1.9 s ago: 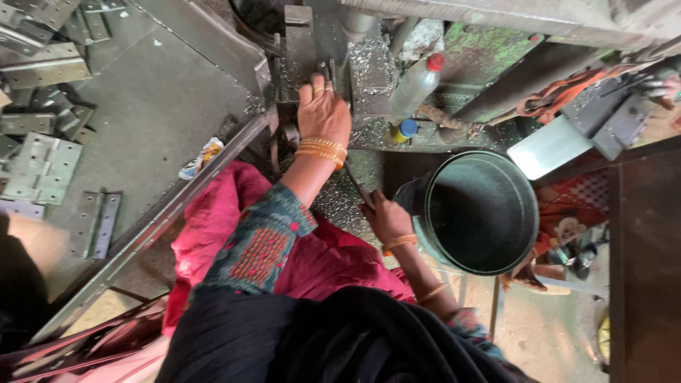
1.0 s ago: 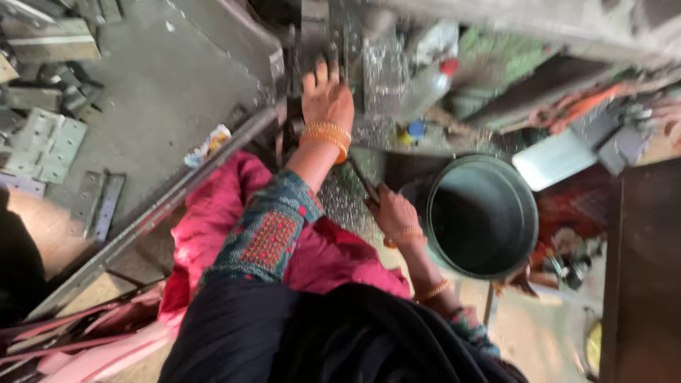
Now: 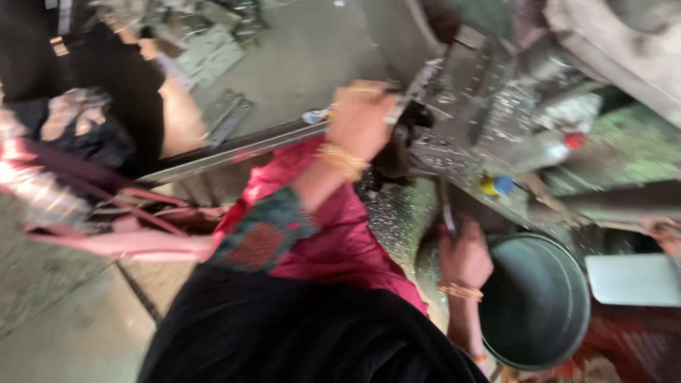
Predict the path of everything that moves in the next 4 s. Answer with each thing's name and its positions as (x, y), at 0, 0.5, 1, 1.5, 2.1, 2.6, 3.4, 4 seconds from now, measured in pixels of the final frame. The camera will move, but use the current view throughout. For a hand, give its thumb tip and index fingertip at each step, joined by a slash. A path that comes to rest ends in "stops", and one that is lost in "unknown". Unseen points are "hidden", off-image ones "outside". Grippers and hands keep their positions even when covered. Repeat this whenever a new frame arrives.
metal lever handle: (446, 207) (455, 200) (449, 203) (443, 207) (425, 216) (433, 206) (435, 205) (452, 196)
steel hinge: (415, 90) (334, 51) stops
steel hinge: (227, 117) (210, 63) (291, 65) (462, 128) (466, 101) (472, 87) (476, 82) (477, 112)
left hand: (380, 108)/(386, 95) (238, 47)/(221, 34) (281, 67)/(276, 61) (445, 157)/(445, 142) (459, 134)/(458, 111) (459, 114)/(466, 92) (455, 122)/(454, 110) (465, 138)/(460, 127)
right hand: (445, 227)/(460, 220) (457, 216)/(474, 215) (446, 217)/(462, 210) (429, 221)/(452, 211) (421, 231)/(435, 233) (425, 230)/(439, 236) (432, 220)/(453, 220) (464, 194)/(480, 188)

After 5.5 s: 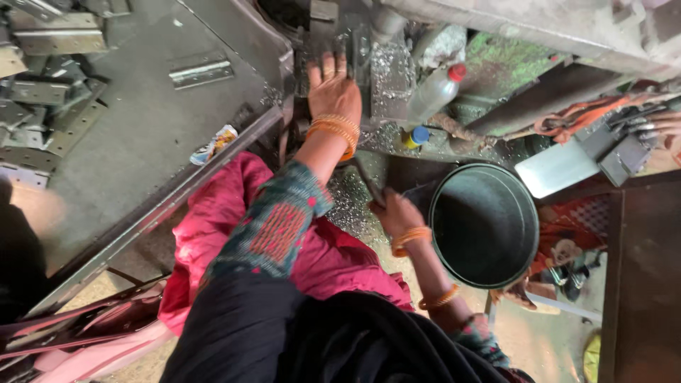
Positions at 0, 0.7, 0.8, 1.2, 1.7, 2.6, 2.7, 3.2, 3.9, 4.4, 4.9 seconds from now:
metal lever handle: (368, 183) (376, 159) (374, 157) (370, 159) (368, 160) (365, 163) (360, 183) (364, 189) (365, 175) (365, 157) (368, 162)
steel hinge: (200, 71) (207, 65) (205, 61) (189, 86) (338, 87) (341, 69) (340, 68) (337, 68) (331, 42) (336, 105) (334, 71)
steel hinge: (340, 55) outside outside outside outside hidden hidden hidden hidden hidden hidden
left hand: (348, 89)/(349, 70) (214, 66)/(197, 37) (224, 73)/(197, 38) (183, 99)/(180, 87) (320, 102)/(325, 95) (356, 107)/(342, 94) (355, 103)/(343, 84) (350, 94)/(346, 75) (343, 81)/(340, 73) (329, 124)/(337, 111) (354, 100)/(343, 90)
right hand: (369, 202)/(384, 202) (391, 154)/(403, 138) (390, 149)/(402, 134) (384, 157)/(393, 144) (381, 161)/(391, 149) (378, 177)/(390, 168) (368, 196)/(383, 191) (362, 204)/(376, 204) (367, 199)/(384, 200) (374, 163)/(388, 152) (382, 162)/(390, 153)

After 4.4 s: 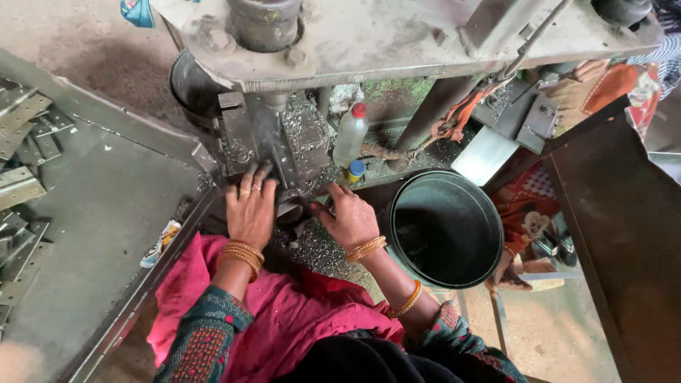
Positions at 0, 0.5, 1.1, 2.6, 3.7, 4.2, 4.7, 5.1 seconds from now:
metal lever handle: (309, 205) (313, 209) (324, 219) (336, 223) (320, 202) (320, 202) (316, 199) (312, 204)
steel hinge: (266, 170) (256, 143) (268, 145) (261, 128) outside hidden hidden hidden
steel hinge: hidden hidden hidden hidden hidden hidden (102, 169) (128, 191)
left hand: (268, 187)/(271, 174) (283, 161)/(272, 155) (289, 167)/(273, 148) (272, 150)/(266, 137) (44, 267)/outside (129, 232)/(106, 238) (133, 173)/(114, 148) (135, 193)/(122, 188)
right hand: (317, 208)/(327, 194) (324, 205)/(329, 195) (333, 231)/(344, 218) (340, 239)/(350, 221) (328, 184)/(332, 168) (329, 184)/(334, 169) (327, 189)/(337, 173) (322, 199)/(327, 181)

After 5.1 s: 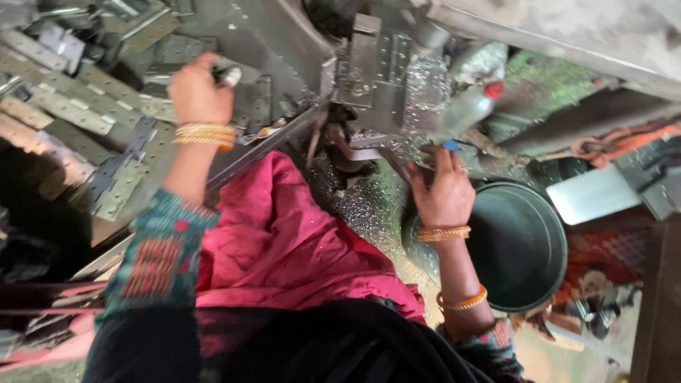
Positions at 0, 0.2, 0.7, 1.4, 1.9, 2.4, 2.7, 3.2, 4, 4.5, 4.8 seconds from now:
metal lever handle: (398, 166) (396, 167) (394, 172) (388, 197) (392, 189) (388, 194) (394, 188) (398, 182) (390, 197) stops
steel hinge: (232, 77) (300, 112) (379, 96) (380, 84) (381, 68) (383, 58) (380, 64) (393, 76) (381, 91) (383, 78) (385, 66)
left hand: (237, 81)/(228, 71) (282, 108)/(293, 91) (385, 125)/(377, 110) (384, 104)/(382, 92) (376, 100)/(378, 83) (382, 90)/(381, 78) (390, 105)/(382, 86) (408, 96)/(402, 93) (384, 115)/(382, 82) (385, 106)/(384, 90) (383, 93)/(384, 73)
right hand: (412, 165)/(426, 149) (410, 167)/(426, 150) (403, 185)/(420, 176) (388, 213)/(403, 213) (391, 212)/(406, 212) (391, 213)/(405, 212) (396, 212)/(410, 203) (399, 200)/(414, 191) (387, 216)/(402, 213) stops

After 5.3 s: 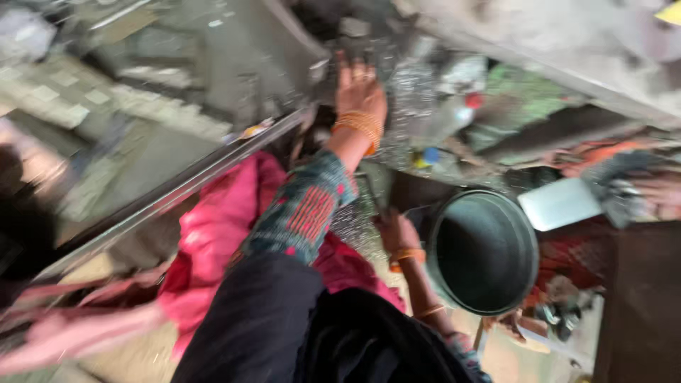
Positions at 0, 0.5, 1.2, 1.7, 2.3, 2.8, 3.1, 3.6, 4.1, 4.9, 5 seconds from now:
metal lever handle: (373, 195) (375, 197) (407, 166) stops
steel hinge: (249, 98) (238, 75) (359, 145) (352, 150) (344, 156) (346, 155) (345, 155) (286, 131) (292, 139) (333, 151) (342, 146)
left hand: (373, 85)/(378, 57) (250, 76)/(244, 71) (357, 154)/(352, 137) (349, 153)/(348, 147) (343, 160)/(339, 157) (348, 163)/(341, 154) (344, 162)/(336, 157) (242, 148)/(254, 144) (293, 141)/(297, 141) (321, 154)/(323, 148) (329, 149)/(329, 142)
right hand: (370, 217)/(385, 216) (374, 215)/(387, 214) (349, 180)/(363, 152) (353, 174)/(353, 153) (350, 181)/(342, 163) (350, 181)/(344, 167) (347, 180)/(341, 166) (287, 150)/(293, 117) (296, 170)/(298, 148) (350, 174)/(359, 139) (360, 166)/(367, 132)

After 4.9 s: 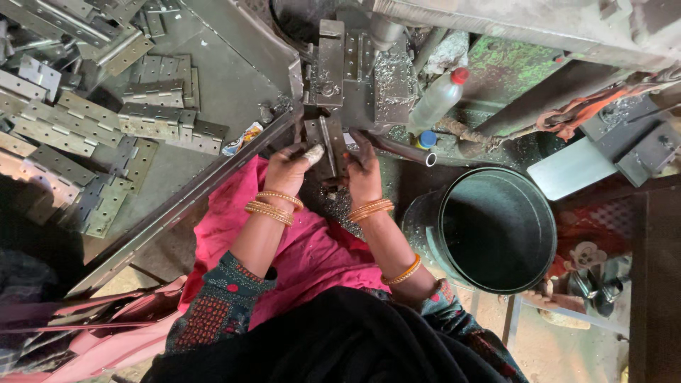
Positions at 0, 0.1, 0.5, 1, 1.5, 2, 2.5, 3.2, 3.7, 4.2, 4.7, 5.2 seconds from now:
metal lever handle: (401, 150) (401, 150) (385, 150) (378, 181) (378, 189) (380, 185) (381, 174) (381, 157) (375, 157) (375, 193) (378, 179) (379, 181)
steel hinge: (327, 146) (334, 139) (356, 95) (351, 75) (349, 81) (347, 65) (343, 54) (351, 106) (352, 105) (352, 92) (352, 68) (351, 69)
left hand: (317, 151)/(319, 145) (323, 145)/(324, 137) (358, 114)/(349, 98) (361, 106)/(353, 92) (361, 113)/(353, 93) (357, 99)/(355, 91) (355, 81)/(353, 74) (361, 127)/(360, 108) (348, 125)/(352, 104) (359, 114)/(354, 96) (359, 91)/(359, 65) (356, 95)/(351, 77)
right hand: (347, 166)/(352, 131) (355, 156)/(358, 122) (396, 156)/(403, 141) (385, 196)/(397, 193) (378, 203)/(392, 207) (383, 201)/(394, 203) (385, 197)/(399, 201) (393, 138)/(403, 133) (387, 151)/(396, 146) (376, 208)/(391, 206) (378, 199)/(393, 199) (380, 203)/(392, 203)

